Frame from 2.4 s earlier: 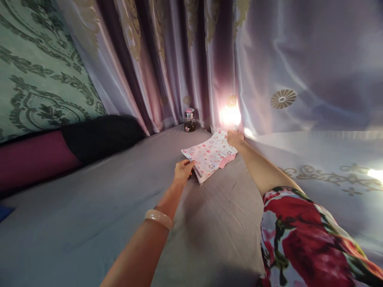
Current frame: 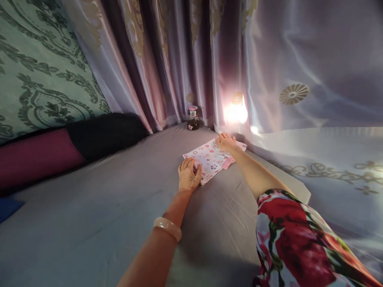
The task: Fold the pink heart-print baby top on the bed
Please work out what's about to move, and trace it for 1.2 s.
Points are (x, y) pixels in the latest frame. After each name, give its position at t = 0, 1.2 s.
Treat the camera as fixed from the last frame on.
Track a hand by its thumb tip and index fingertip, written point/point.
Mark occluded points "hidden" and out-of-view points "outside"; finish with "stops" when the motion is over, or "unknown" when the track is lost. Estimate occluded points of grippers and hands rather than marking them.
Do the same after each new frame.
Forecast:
left hand: (199, 166)/(197, 160) (185, 164)/(183, 159)
right hand: (218, 139)/(219, 140) (202, 151)/(204, 146)

